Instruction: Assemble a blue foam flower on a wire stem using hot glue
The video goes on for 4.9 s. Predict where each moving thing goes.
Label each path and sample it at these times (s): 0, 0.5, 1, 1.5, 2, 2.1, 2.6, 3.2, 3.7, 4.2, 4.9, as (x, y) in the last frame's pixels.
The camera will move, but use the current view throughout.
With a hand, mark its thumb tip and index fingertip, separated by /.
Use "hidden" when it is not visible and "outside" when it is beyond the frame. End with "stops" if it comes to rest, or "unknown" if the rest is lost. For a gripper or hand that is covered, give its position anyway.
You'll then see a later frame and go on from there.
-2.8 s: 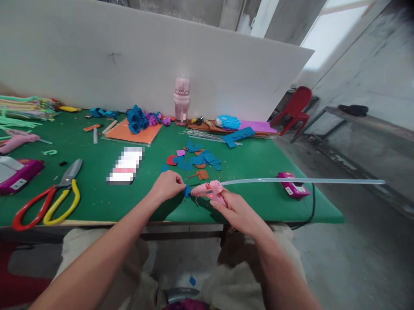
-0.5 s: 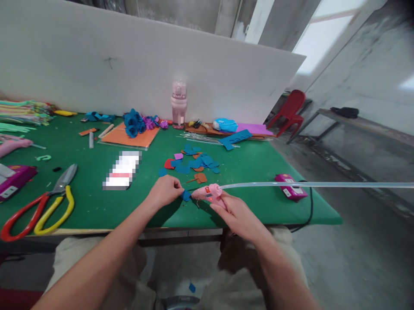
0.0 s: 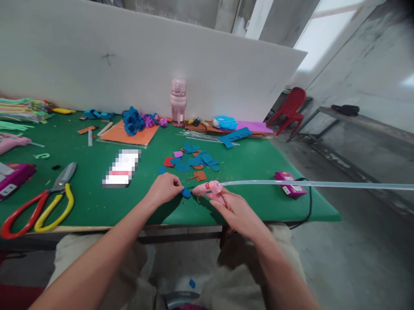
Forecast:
right hand: (215, 200)/(206, 194) (216, 199)/(211, 192) (212, 202)/(207, 198) (211, 203)/(206, 200) (210, 204)/(204, 197) (209, 205)/(204, 198) (208, 205)/(204, 202) (216, 200)/(215, 202) (211, 203)/(207, 199) (212, 202)/(210, 202) (215, 201)/(211, 196)

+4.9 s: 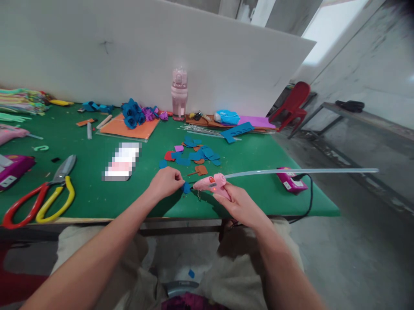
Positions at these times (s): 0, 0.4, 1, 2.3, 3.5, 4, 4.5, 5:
pink hot glue gun: (214, 183) (214, 184) (242, 170) (267, 194) stops
wire stem with blue foam bud: (186, 187) (187, 187) (187, 185) (202, 199) (220, 179) stops
left hand: (183, 181)/(181, 186) (183, 181)/(181, 186) (184, 180)/(181, 185) (204, 198)/(200, 200) (217, 198)/(209, 200) stops
right hand: (215, 194)/(212, 190) (215, 194)/(212, 190) (239, 179)/(236, 178) (205, 199)/(201, 200) (226, 179)/(219, 181) (229, 179)/(225, 181) stops

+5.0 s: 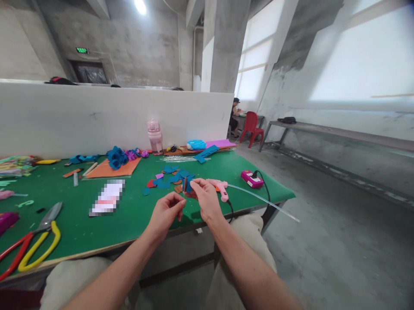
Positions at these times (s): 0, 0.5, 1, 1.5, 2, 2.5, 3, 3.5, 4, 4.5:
wire stem with blue foam bud: (186, 185) (186, 185) (186, 186) (183, 185) (180, 185) (177, 188) (177, 189) (176, 190) stops
left hand: (187, 200)/(184, 204) (187, 201)/(184, 205) (188, 201)/(184, 205) (185, 200)/(182, 203) (174, 191)/(174, 194) (176, 193)/(178, 196) (176, 194)/(179, 197) (176, 194)/(176, 197) stops
right hand: (190, 181)/(190, 185) (191, 182)/(190, 186) (191, 181)/(188, 185) (180, 194)/(180, 182) (180, 194)/(181, 183) (177, 198)/(178, 186) (177, 200)/(177, 188) (176, 201)/(176, 189) stops

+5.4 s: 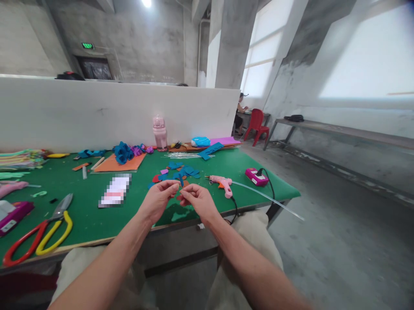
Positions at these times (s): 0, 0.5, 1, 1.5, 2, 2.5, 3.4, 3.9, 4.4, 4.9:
wire stem with blue foam bud: (180, 183) (180, 186) (179, 185) (179, 184) (180, 185) (178, 188) (178, 190) (178, 189) (179, 188) (142, 152)
left hand: (179, 186)/(180, 184) (181, 188)/(182, 188) (181, 187)/(180, 190) (179, 185)/(179, 185) (178, 185)/(181, 188) (179, 185)/(178, 192) (181, 188)/(177, 193) (181, 188)/(180, 192) (182, 187)/(185, 190) (151, 163)/(149, 168)

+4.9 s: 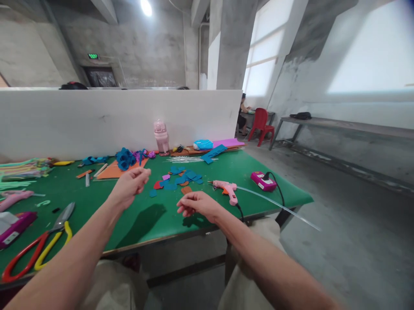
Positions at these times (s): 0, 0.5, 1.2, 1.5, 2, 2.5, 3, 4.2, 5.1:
pink hot glue gun: (228, 188) (228, 188) (228, 188) (228, 188) (228, 190) (226, 188) (220, 184) (202, 204) (201, 205)
wire stem with blue foam bud: (140, 160) (161, 173) (187, 189) (186, 199) (188, 208) stops
blue foam petal: (164, 183) (162, 183) (188, 191) (187, 205) (188, 213) stops
left hand: (149, 172)/(148, 176) (165, 184)/(160, 185) (187, 188)/(184, 190) (187, 197)/(184, 199) (189, 208)/(186, 210) (184, 208)/(183, 209) stops
right hand: (181, 200)/(179, 207) (185, 192)/(185, 199) (187, 189)/(188, 194) (185, 201)/(185, 203) (233, 190)/(241, 198) (229, 192)/(233, 197) (221, 185)/(216, 190) (204, 212)/(208, 220) (203, 213)/(207, 219)

